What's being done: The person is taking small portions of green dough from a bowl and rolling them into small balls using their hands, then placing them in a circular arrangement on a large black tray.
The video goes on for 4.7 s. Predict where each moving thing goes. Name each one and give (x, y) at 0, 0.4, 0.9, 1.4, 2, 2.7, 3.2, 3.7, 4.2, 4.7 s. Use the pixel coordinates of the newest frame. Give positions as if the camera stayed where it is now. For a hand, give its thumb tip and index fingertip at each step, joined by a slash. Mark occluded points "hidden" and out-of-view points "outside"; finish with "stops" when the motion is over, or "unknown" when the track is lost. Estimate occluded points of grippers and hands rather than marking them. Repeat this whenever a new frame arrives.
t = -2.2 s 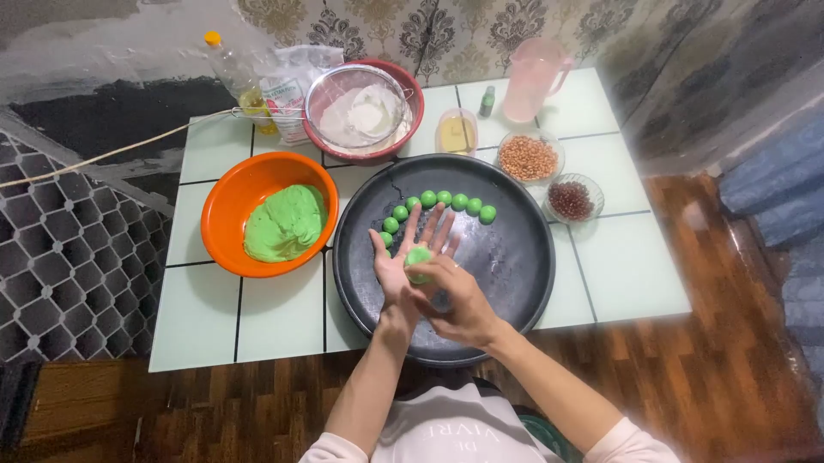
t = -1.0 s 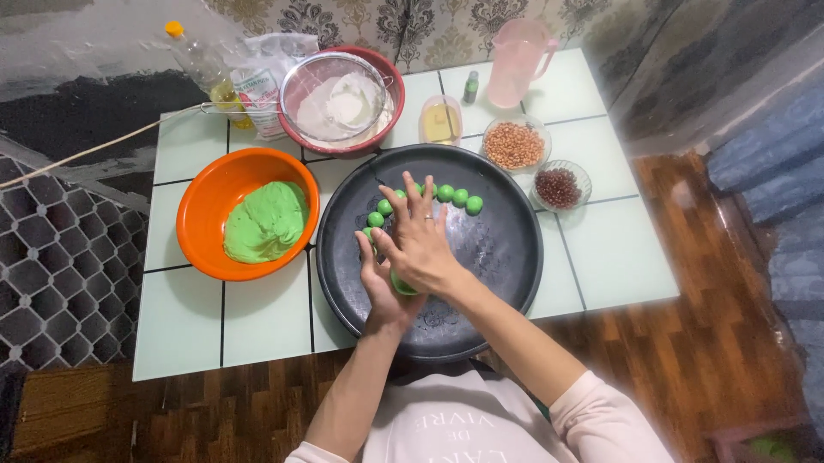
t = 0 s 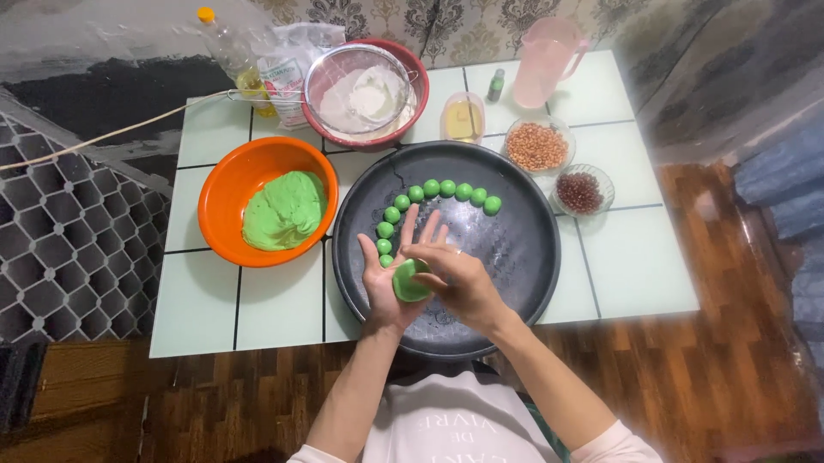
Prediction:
small piece of green dough: (411, 282) (419, 284) (424, 291) (410, 273) (413, 238) (405, 238) (400, 245) (415, 239) (411, 252) (407, 261)
left hand: (354, 234)/(412, 204) (362, 236)/(424, 210) (394, 230)/(444, 218) (369, 233)/(412, 212) (368, 200)/(412, 175) (359, 201)/(402, 176) (357, 209)/(398, 184) (376, 205)/(410, 181) (376, 216)/(413, 191) (365, 225)/(405, 196)
right hand: (414, 281)/(402, 252) (422, 266)/(411, 245) (418, 229)/(414, 210) (517, 192)/(517, 191) (536, 169)/(528, 173) (534, 167)/(530, 167) (536, 162)/(533, 165) (440, 241)/(436, 241) (420, 255)/(415, 262) (423, 260)/(418, 266)

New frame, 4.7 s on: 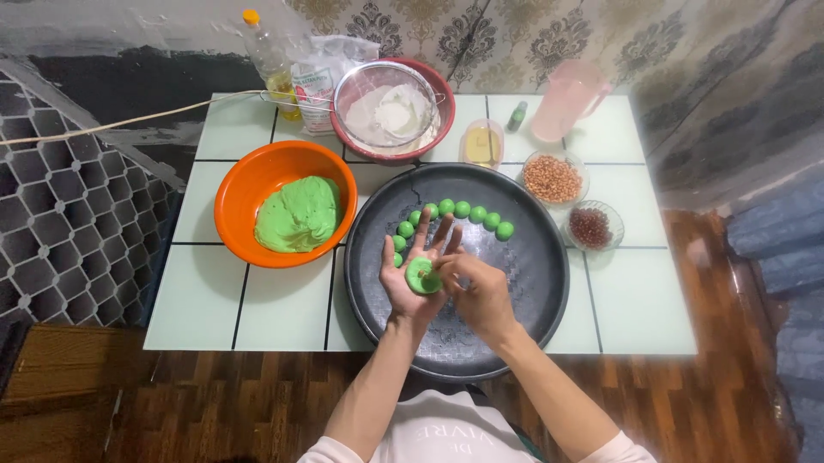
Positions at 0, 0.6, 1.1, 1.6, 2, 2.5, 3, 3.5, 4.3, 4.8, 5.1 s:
small piece of green dough: (422, 275) (421, 280) (429, 280) (431, 280) (428, 282) (430, 285) (444, 297) (442, 294) (440, 290) (440, 299) (440, 303)
left hand: (386, 235)/(427, 211) (385, 240)/(425, 216) (390, 240)/(435, 214) (394, 242)/(440, 217) (395, 243)/(442, 221) (400, 241)/(447, 227) (423, 243)/(486, 246) (400, 244)/(464, 242) (397, 244)/(448, 233) (402, 247)/(462, 241) (403, 251)/(464, 246)
right hand: (441, 276)/(438, 281) (435, 287)/(429, 275) (433, 295)/(435, 262) (439, 289)/(436, 265) (440, 289)/(432, 278) (458, 297)/(447, 297) (465, 295)/(434, 291) (465, 307)/(449, 307) (441, 295)/(432, 288) (458, 303)/(439, 299) (459, 307)/(448, 305)

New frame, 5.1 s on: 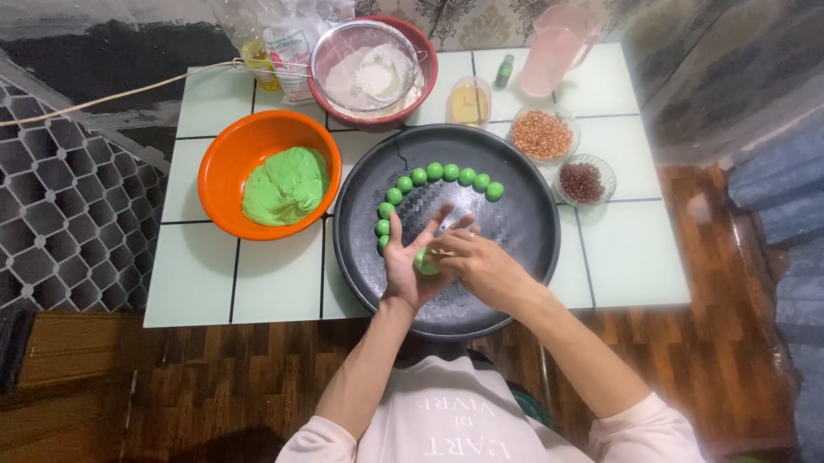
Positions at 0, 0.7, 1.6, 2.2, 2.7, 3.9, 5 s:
small piece of green dough: (426, 262) (415, 270) (421, 283) (421, 285) (407, 276) (431, 271) (428, 265)
left hand: (386, 213)/(448, 205) (376, 218)/(437, 208) (383, 227)/(444, 216) (383, 229)/(441, 219) (368, 227)/(418, 211) (396, 215)/(453, 207) (389, 209)/(449, 200)
right hand: (445, 265)/(434, 264) (431, 276)/(413, 264) (434, 281)/(426, 280) (436, 286)/(419, 284) (411, 289)/(406, 278) (441, 269)/(429, 264) (441, 270)/(418, 261)

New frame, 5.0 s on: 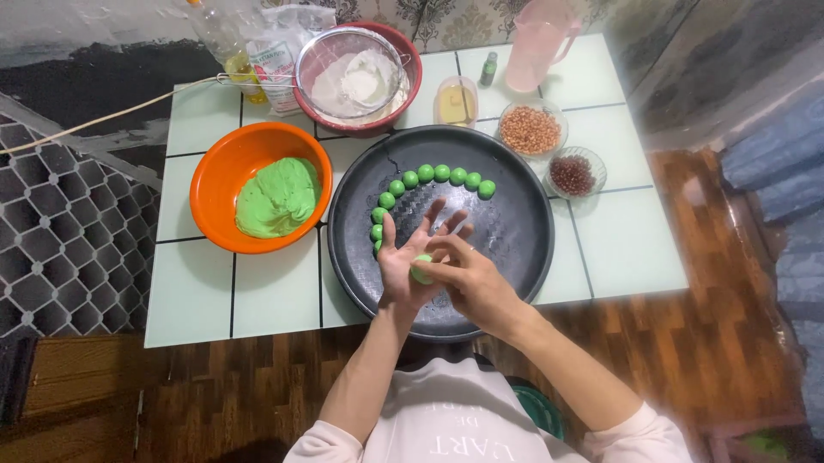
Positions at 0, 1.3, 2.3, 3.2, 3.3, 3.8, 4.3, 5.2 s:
right hand: (436, 273)/(412, 266) (439, 266)/(426, 252) (446, 262)/(432, 256) (448, 273)/(431, 266) (460, 275)/(435, 251) (448, 273)/(429, 267) (434, 275)/(425, 273) (439, 267)/(422, 263)

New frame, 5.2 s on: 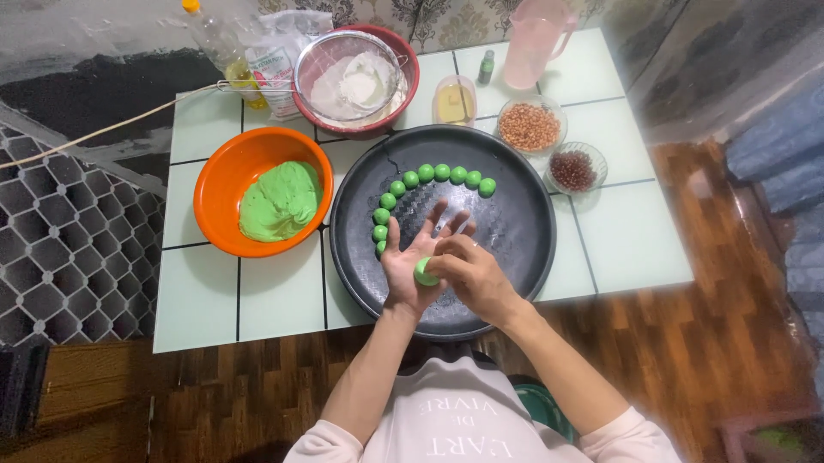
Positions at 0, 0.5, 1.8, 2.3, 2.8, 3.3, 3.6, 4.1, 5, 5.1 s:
left hand: (389, 220)/(442, 203) (388, 220)/(442, 202) (383, 219)/(431, 197) (420, 221)/(456, 201) (400, 233)/(439, 207) (380, 224)/(420, 198) (407, 233)/(450, 211) (382, 230)/(437, 201) (389, 234)/(447, 202) (359, 224)/(417, 181)
right hand: (440, 266)/(423, 263) (442, 267)/(430, 261) (438, 268)/(424, 257) (435, 260)/(428, 225) (417, 265)/(420, 197) (407, 248)/(415, 188) (414, 272)/(424, 200) (420, 243)/(440, 178) (431, 246)/(452, 179) (415, 283)/(433, 209)

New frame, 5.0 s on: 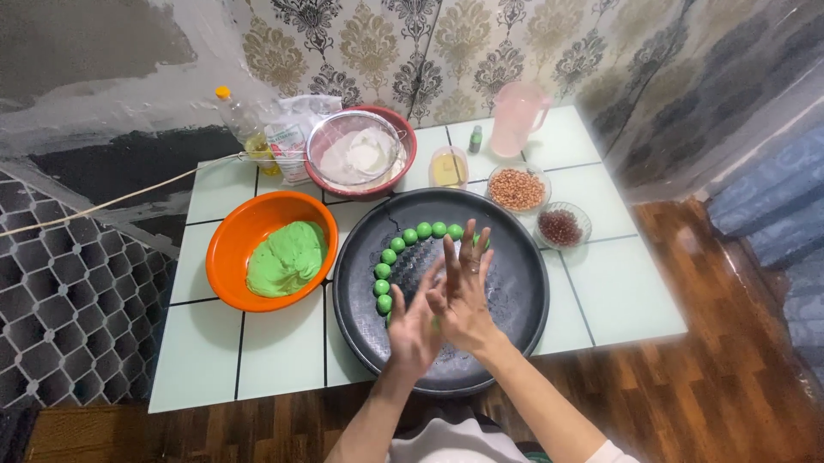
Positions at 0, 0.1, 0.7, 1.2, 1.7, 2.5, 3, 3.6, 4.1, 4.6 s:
small piece of green dough: (435, 322) (430, 316) hidden hidden (425, 311) (412, 293) (452, 311) (449, 318) (429, 328) hidden
left hand: (388, 285)/(442, 256) (361, 276)/(414, 237) (382, 287)/(427, 250) (400, 296)/(450, 269) (378, 284)/(434, 255) (373, 264)/(412, 247) (414, 272)/(462, 253) (377, 274)/(428, 236) (379, 270)/(427, 235) (372, 280)/(418, 239)
right hand: (427, 295)/(444, 235) (412, 330)/(427, 261) (397, 339)/(406, 272) (405, 323)/(414, 257) (433, 278)/(434, 216) (434, 320)/(419, 296) (439, 260)/(442, 225) (435, 328)/(440, 264) (395, 367)/(386, 315) (371, 372)/(368, 309)

